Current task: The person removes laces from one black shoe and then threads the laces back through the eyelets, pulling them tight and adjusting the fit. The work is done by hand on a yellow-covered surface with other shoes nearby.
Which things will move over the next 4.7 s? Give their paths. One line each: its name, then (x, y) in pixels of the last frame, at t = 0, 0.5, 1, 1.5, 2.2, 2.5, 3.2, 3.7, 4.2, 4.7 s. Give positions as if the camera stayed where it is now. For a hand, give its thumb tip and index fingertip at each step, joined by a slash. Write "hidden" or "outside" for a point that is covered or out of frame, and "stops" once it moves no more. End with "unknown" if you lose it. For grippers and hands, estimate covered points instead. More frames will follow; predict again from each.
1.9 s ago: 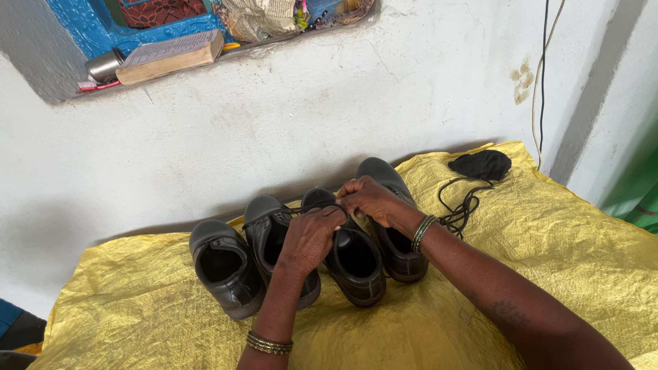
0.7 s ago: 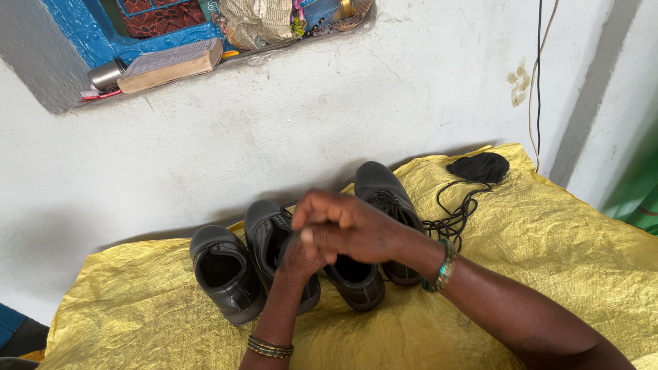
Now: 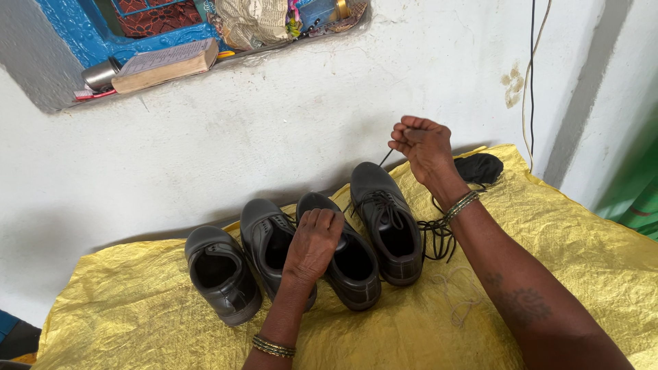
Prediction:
black shoelace: (368, 185) (338, 214) (333, 222) (333, 217) (338, 225) (338, 224) (332, 225) (334, 229) (341, 223) (347, 220)
left hand: (331, 228)/(337, 214) (338, 227)/(334, 236) (330, 221)/(329, 230) (326, 218)/(327, 230) (318, 223)/(310, 232) (332, 231)/(325, 241) (330, 233)/(328, 227) (327, 228)/(321, 233) (333, 231)/(326, 240) (339, 229)/(334, 225)
right hand: (405, 129)/(401, 121) (335, 201)/(324, 197) (341, 224)/(350, 221) (343, 214)/(354, 214) (365, 224)/(376, 221) (339, 205)/(341, 210) (337, 215)/(331, 219) (344, 260)/(354, 236) (360, 215)/(360, 218) (359, 200)/(362, 203)

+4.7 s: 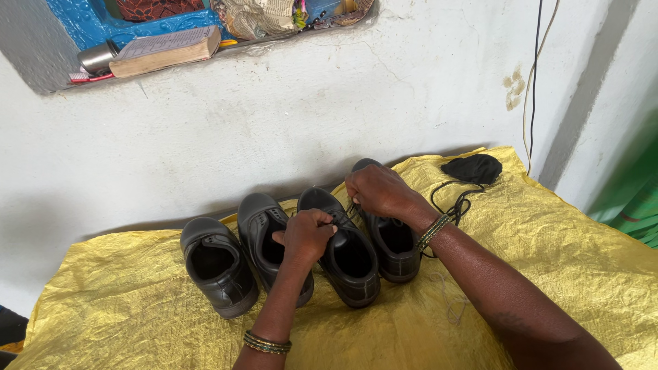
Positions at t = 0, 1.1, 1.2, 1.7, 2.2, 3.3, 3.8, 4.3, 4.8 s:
black shoelace: (344, 217) (326, 222) (327, 222) (332, 216) (333, 220) (354, 210) (351, 209) (337, 222) (339, 222)
left hand: (337, 226)/(331, 222) (352, 239)/(350, 248) (354, 239)/(350, 246) (344, 232)/(342, 239) (351, 239)/(348, 249) (336, 235)/(336, 228) (335, 229)/(329, 228) (333, 223)/(331, 220) (336, 225)/(334, 224)
right hand: (358, 197)/(360, 201) (335, 226)/(338, 222) (333, 226)/(341, 223) (338, 193)/(334, 184) (334, 225)/(337, 217) (381, 131)/(371, 134) (370, 147)/(368, 149) (337, 213)/(340, 218) (338, 222)/(340, 221)

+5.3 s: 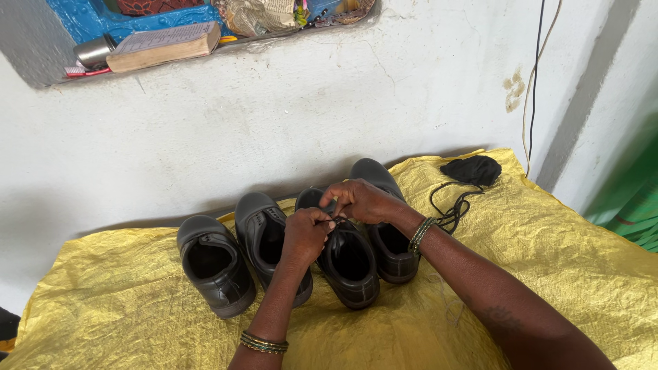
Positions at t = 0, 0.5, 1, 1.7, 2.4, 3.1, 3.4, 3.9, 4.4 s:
black shoelace: (336, 219) (328, 227) (332, 228) (322, 231) (337, 228) (337, 227) (337, 226) (336, 225) (325, 226)
right hand: (336, 217)/(324, 208) (331, 239)/(346, 225) (340, 223)/(346, 225) (338, 236)/(346, 233) (354, 208)/(366, 216) (344, 219)/(351, 219) (347, 219)/(354, 219) (342, 231)/(342, 215) (330, 260)/(336, 232)

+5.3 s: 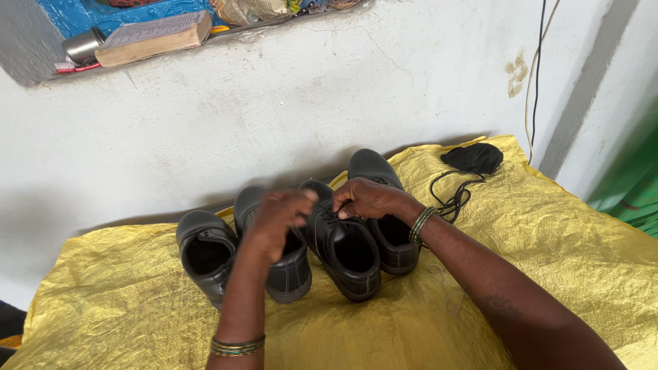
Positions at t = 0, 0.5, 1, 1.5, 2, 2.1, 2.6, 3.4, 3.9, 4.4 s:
black shoelace: (329, 215) (258, 194) (325, 214) (331, 218) (332, 219) (333, 218) (331, 216) (332, 213) (338, 216) (334, 209)
left hand: (312, 201)/(307, 209) (171, 174)/(178, 163) (300, 199)/(308, 204) (325, 215)/(325, 215) (328, 216)/(327, 216) (326, 216)/(326, 217) (325, 212)/(324, 213) (325, 212)/(323, 196) (335, 219)/(341, 216) (331, 209)/(337, 212)

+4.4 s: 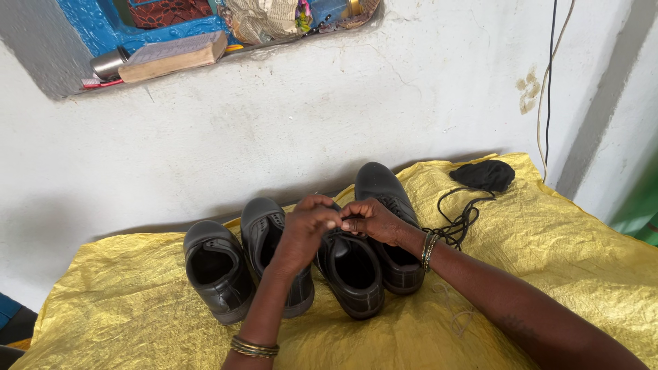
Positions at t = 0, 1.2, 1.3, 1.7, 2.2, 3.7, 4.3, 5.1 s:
black shoelace: (340, 222) (343, 224) (341, 225) (339, 227) (339, 226) (346, 235) stops
left hand: (337, 221)/(342, 225) (343, 238)/(344, 238) (337, 232)/(340, 232) (333, 233)/(332, 227) (334, 234)/(329, 232) (343, 235)/(336, 232) (322, 228)/(327, 225) (332, 238)/(336, 225)

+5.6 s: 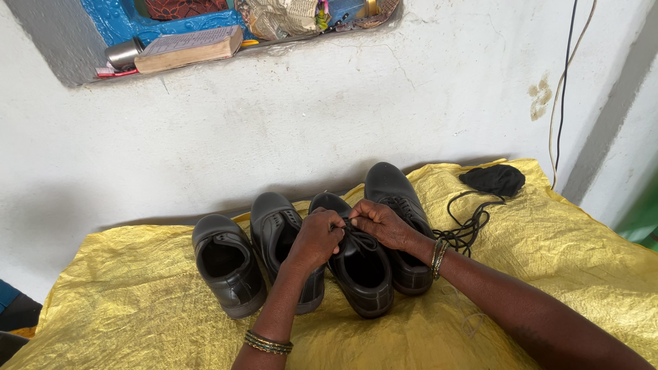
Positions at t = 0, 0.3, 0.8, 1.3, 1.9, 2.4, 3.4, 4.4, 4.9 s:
right hand: (353, 221)/(351, 221) (359, 221)/(359, 221) (354, 227)/(348, 222) (356, 216)/(359, 219) (358, 211)/(361, 212) (359, 240)/(367, 237) (362, 223)/(360, 227) (351, 240)/(361, 240) (352, 232)/(360, 232)

